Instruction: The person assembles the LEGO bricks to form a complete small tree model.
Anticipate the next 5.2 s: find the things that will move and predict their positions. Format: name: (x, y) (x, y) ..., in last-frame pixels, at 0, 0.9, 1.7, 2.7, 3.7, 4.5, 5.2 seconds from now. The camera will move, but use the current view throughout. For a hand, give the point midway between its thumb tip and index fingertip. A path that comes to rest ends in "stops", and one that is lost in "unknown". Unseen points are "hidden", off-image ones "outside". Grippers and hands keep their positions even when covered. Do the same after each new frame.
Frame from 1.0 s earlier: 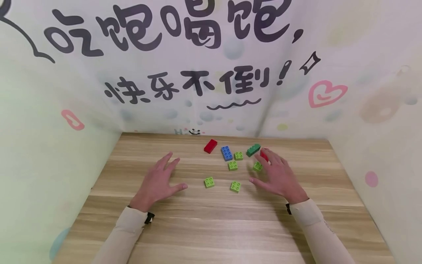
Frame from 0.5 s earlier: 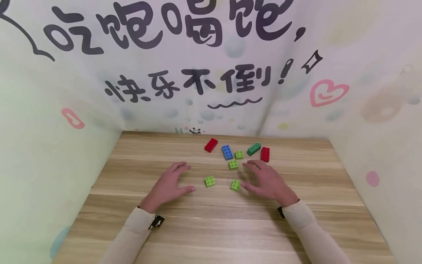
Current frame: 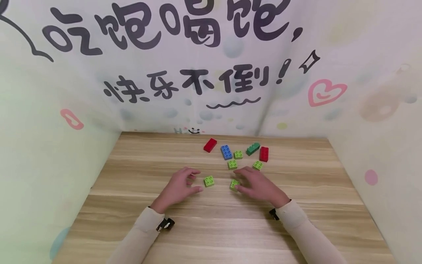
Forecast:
lime green square brick: (234, 184) (235, 183) (225, 175) (211, 179) stops
left hand: (201, 180) (209, 182) stops
right hand: (234, 180) (233, 184) (224, 174) (210, 180) (209, 181) (224, 164) (229, 167)

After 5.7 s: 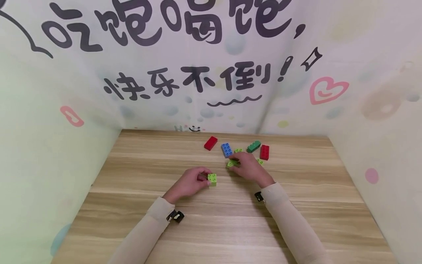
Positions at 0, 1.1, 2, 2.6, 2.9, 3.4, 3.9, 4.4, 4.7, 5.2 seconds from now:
lime green square brick: (212, 178) (217, 181) (219, 183) stops
lime green square brick: (231, 164) (217, 177) stops
red rectangular brick: (210, 143) (210, 143) (210, 143) (210, 143) (210, 143) (211, 142) (211, 142) (211, 147) (211, 151) (212, 161)
left hand: (211, 178) (216, 180) (214, 178) (209, 156) (208, 148) (209, 143) (211, 143) (210, 147) (211, 151) (212, 162)
right hand: (228, 164) (214, 178) (218, 181) stops

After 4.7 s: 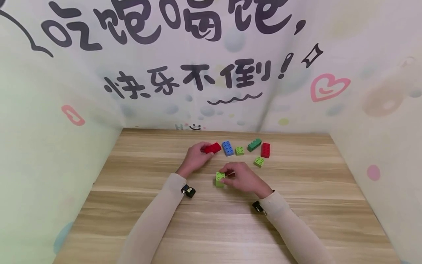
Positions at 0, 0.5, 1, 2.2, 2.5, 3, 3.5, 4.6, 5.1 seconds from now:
red rectangular brick: (212, 149) (212, 159) (212, 169) (211, 175) stops
left hand: (212, 149) (212, 160) (215, 170) (218, 176) stops
right hand: (219, 177) (220, 178) (220, 179) (220, 179) (220, 179) (219, 177) (226, 162) (225, 151) (226, 152)

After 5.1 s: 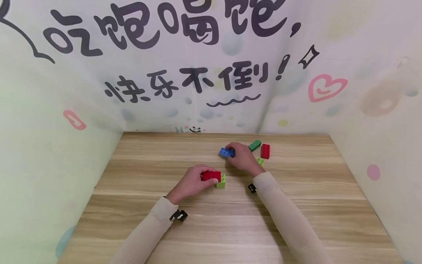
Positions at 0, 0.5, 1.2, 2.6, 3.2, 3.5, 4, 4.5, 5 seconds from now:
blue rectangular brick: (227, 153) (227, 156) (230, 168) (230, 175) stops
right hand: (226, 153) (225, 156) (227, 168) (223, 178) (225, 174) (233, 160) (245, 142) (249, 143) (249, 147)

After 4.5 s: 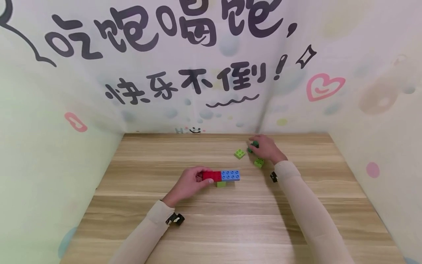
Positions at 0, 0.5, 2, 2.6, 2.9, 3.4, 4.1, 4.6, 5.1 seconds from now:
dark green rectangular brick: (254, 145) (253, 145) (234, 156) (223, 169) (220, 171) (216, 172) stops
right hand: (248, 143) (248, 146) (229, 158) (218, 169) (214, 171) (211, 173) (213, 174) (214, 174) (216, 171)

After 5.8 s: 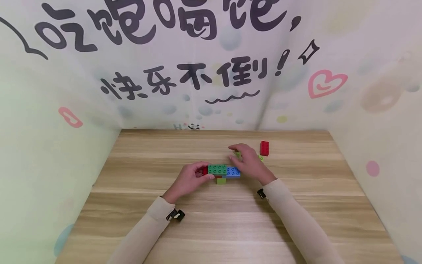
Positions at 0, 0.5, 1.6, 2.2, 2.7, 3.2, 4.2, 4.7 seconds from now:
lime green square brick: (237, 153) (239, 151) (237, 151) (235, 159) (233, 169) stops
right hand: (228, 153) (232, 150) (235, 151) (231, 160) (230, 168) stops

